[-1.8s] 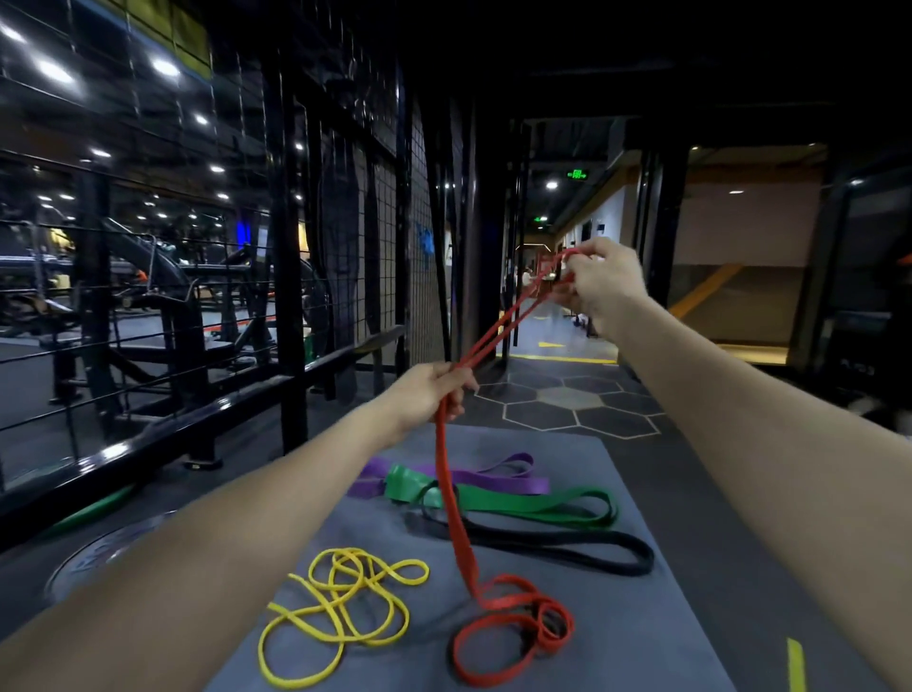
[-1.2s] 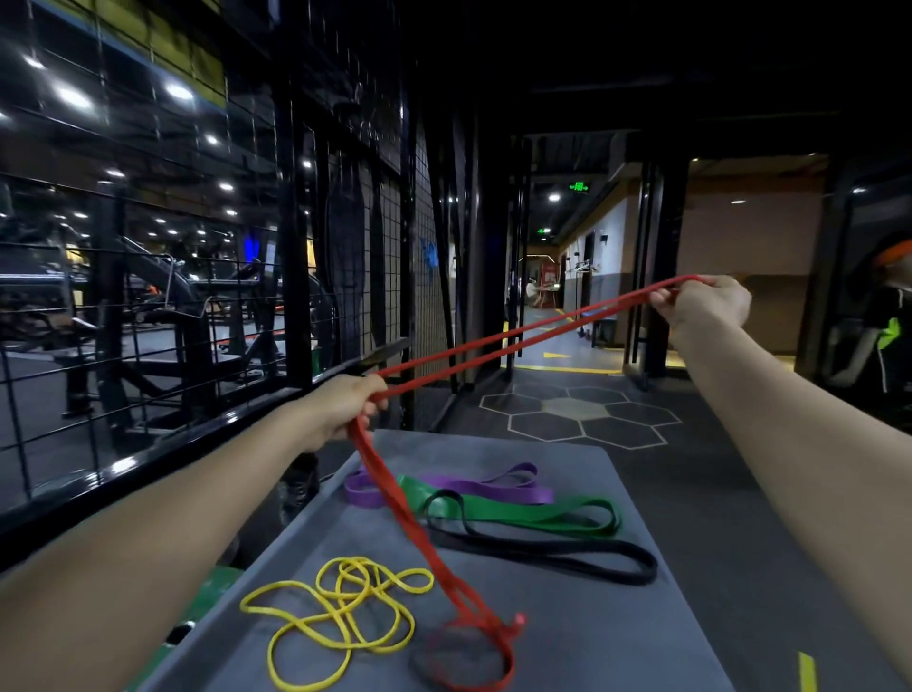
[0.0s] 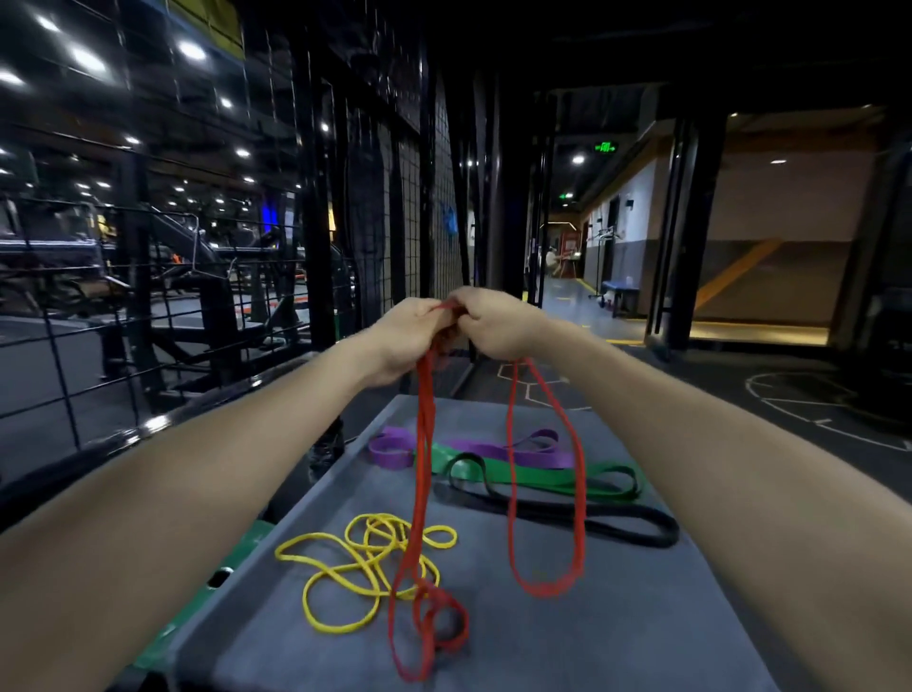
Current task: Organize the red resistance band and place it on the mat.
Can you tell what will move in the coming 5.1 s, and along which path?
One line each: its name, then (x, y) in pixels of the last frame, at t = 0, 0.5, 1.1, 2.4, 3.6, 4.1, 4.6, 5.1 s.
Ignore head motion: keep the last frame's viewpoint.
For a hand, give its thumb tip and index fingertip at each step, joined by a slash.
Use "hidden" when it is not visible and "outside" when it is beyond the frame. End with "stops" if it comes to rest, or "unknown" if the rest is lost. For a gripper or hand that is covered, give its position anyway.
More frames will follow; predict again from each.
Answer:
red resistance band: (425, 442) (422, 350) (425, 359) (382, 415) (411, 462) (445, 451) (489, 467) (519, 440)
left hand: (455, 314)/(459, 330) (400, 361)/(421, 369) (422, 351)/(424, 377) (423, 280)/(429, 305) (414, 321)/(429, 334) (442, 328)/(459, 349) (494, 306)/(507, 326) (513, 336)/(524, 349)
right hand: (457, 315)/(454, 321) (541, 281)/(531, 295) (547, 348)/(546, 359) (453, 267)/(433, 270) (449, 254)/(444, 254) (462, 262)/(458, 259) (517, 285)/(513, 284) (556, 276)/(547, 272)

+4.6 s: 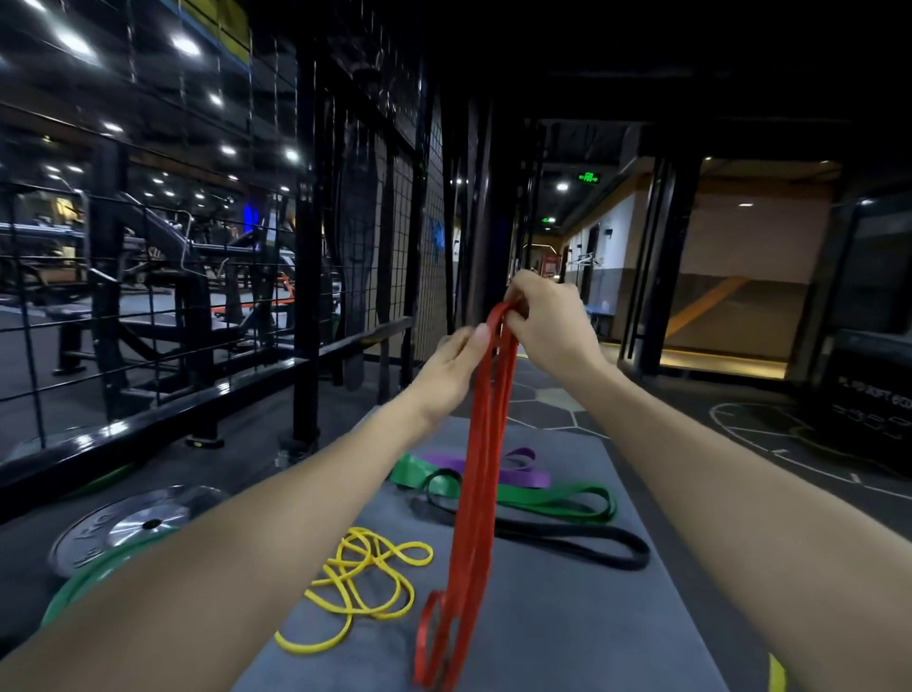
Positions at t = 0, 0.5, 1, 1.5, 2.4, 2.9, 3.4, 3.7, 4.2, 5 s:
red resistance band: (479, 485) (509, 458) (519, 452) (518, 480) (517, 558) (523, 559) (519, 558) (519, 560) (517, 558) (533, 563)
left hand: (492, 326)/(503, 347) (507, 356)/(518, 369) (540, 466)/(535, 463) (409, 490)/(409, 482) (443, 543)/(442, 529) (433, 540)/(439, 524) (425, 532)/(427, 518) (414, 527)/(424, 519) (403, 539)/(421, 514) (536, 570)/(543, 539)
right hand: (515, 307)/(511, 306) (552, 302)/(543, 297) (637, 357)/(631, 355) (683, 485)/(687, 473) (652, 601)/(642, 577) (669, 608)/(662, 609) (672, 610)/(664, 613) (673, 612)/(664, 614) (667, 608)/(662, 610) (669, 617)/(661, 618)

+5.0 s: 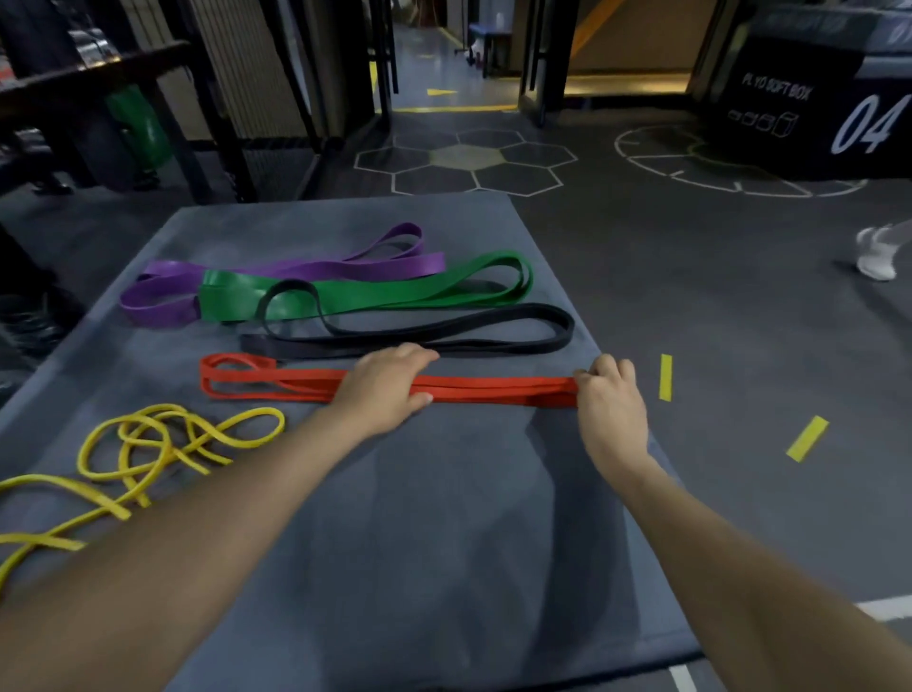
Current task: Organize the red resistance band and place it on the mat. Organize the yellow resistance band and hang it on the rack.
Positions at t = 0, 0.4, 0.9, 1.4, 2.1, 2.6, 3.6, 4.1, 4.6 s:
red resistance band: (425, 387) (445, 391) (435, 388) (427, 387) (361, 430) stops
yellow resistance band: (135, 464) (135, 464) (135, 464) (135, 464) (135, 464) (64, 517) (69, 559) (91, 635) (7, 613)
left hand: (432, 390)/(437, 346) (438, 395)/(447, 372) (439, 396)/(448, 376) (431, 394)/(435, 362) (186, 493)/(191, 451) (154, 568)/(144, 555) (221, 373)/(226, 389) (107, 197)/(132, 220) (45, 344)/(19, 367)
right hand: (602, 398)/(591, 400) (607, 397)/(594, 380) (492, 401)/(490, 394) (492, 387)/(482, 363) (304, 455)/(300, 424) (214, 521)/(224, 528) (247, 129)/(255, 176) (97, 231)/(106, 225) outside

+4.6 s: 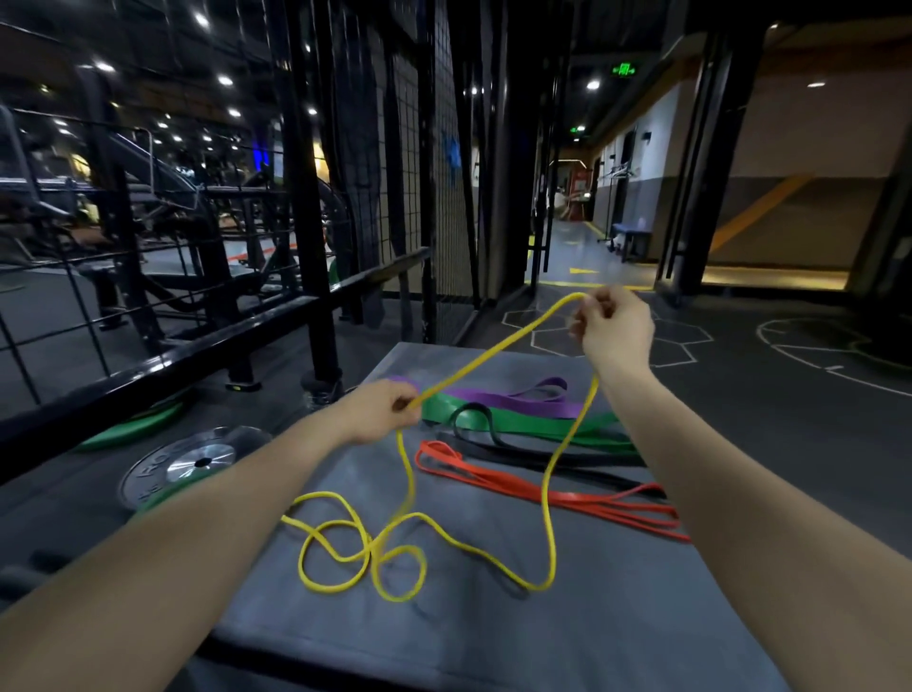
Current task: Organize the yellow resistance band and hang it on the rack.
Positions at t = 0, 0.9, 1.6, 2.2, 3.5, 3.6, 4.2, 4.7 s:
yellow resistance band: (413, 514) (397, 503) (373, 469) (401, 456) (383, 511) (385, 514) (476, 488) (469, 461)
left hand: (419, 412)/(410, 419) (447, 293)/(450, 292) (427, 269)/(429, 271) (473, 320)/(481, 322) (397, 336)/(401, 358) (399, 346)/(381, 395) (473, 278)/(488, 285) (496, 283)/(501, 277)
right hand: (594, 296)/(583, 302) (446, 282)/(450, 286) (440, 290)/(452, 268) (497, 231)/(493, 239) (509, 330)/(506, 331) (504, 318)/(500, 318) (483, 248)/(476, 258) (492, 219)/(481, 222)

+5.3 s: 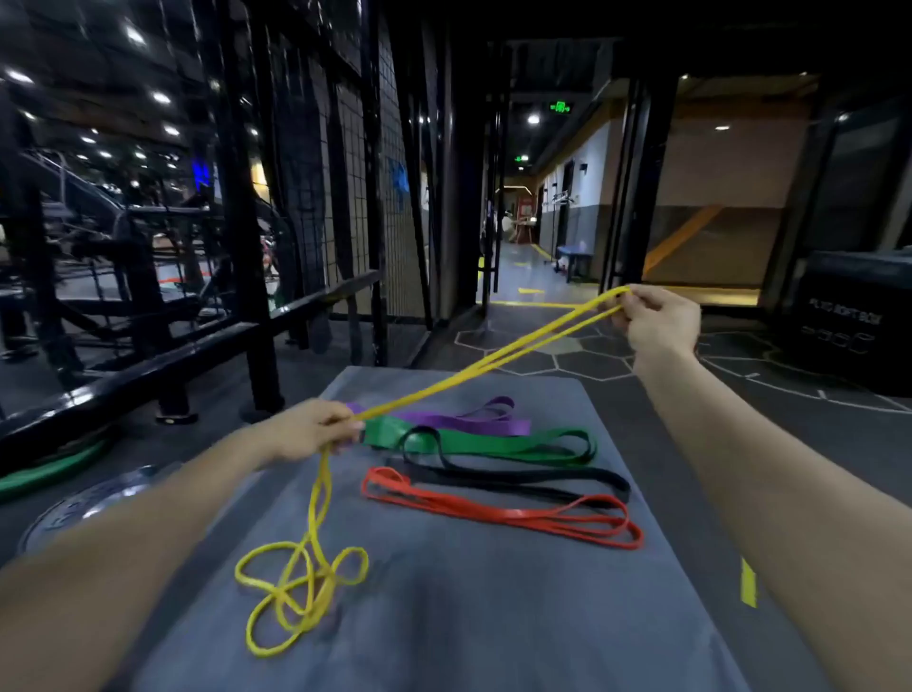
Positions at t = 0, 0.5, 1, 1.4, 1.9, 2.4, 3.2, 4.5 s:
yellow resistance band: (325, 471) (394, 477) (401, 558) (414, 459) (409, 496) (372, 452) (441, 540) (427, 574)
left hand: (366, 425)/(354, 442) (394, 468)/(387, 485) (436, 493)/(433, 505) (392, 467)/(394, 481) (326, 526)/(314, 538) (250, 420)/(241, 421) (508, 562)/(511, 542) (419, 580)/(412, 581)
right hand: (626, 297)/(616, 293) (608, 501)/(605, 504) (438, 512)/(437, 516) (517, 426)/(514, 439) (550, 464)/(542, 468) (511, 476)/(505, 486) (535, 537)/(525, 538) (661, 590)/(667, 570)

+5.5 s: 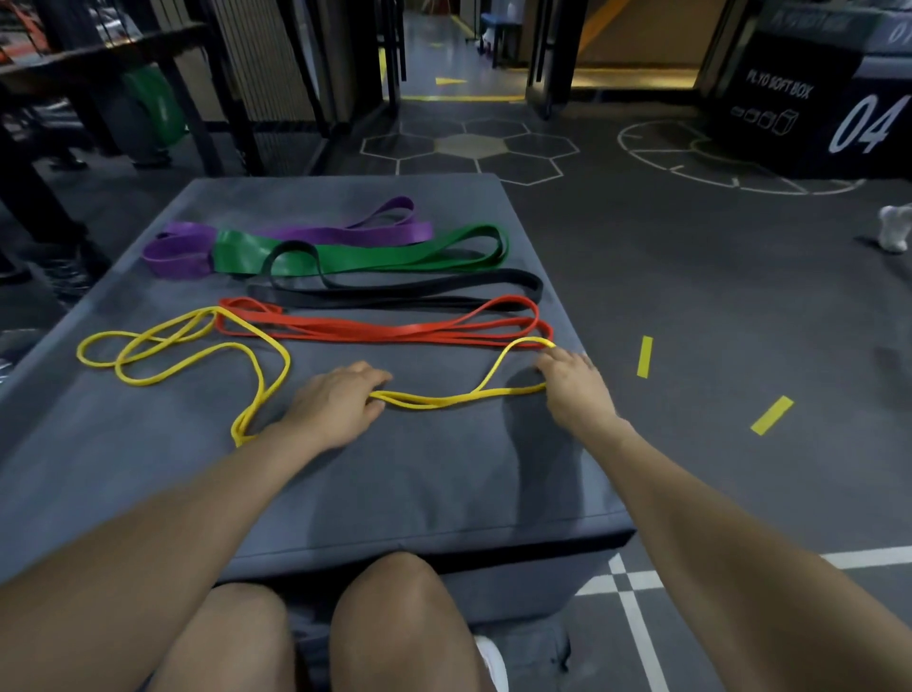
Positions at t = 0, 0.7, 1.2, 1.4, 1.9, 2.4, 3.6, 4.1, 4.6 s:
yellow resistance band: (278, 385) (278, 384) (276, 389) (276, 392) (279, 393) (282, 377) (278, 384) (304, 394) (318, 375)
left hand: (380, 396)/(390, 371) (368, 405)/(374, 394) (389, 404)/(394, 375) (414, 404)/(416, 390) (452, 405)/(452, 383) (477, 393)/(476, 398) (402, 393)/(409, 390) (453, 383)/(459, 379) (431, 389)/(444, 386)
right hand: (559, 376)/(538, 362) (580, 387)/(574, 380) (523, 384)/(511, 377) (534, 386)/(523, 384) (538, 386)/(526, 382) (546, 388)/(543, 403) (481, 378)/(469, 374) (528, 396)/(522, 377) (584, 349)/(569, 346)

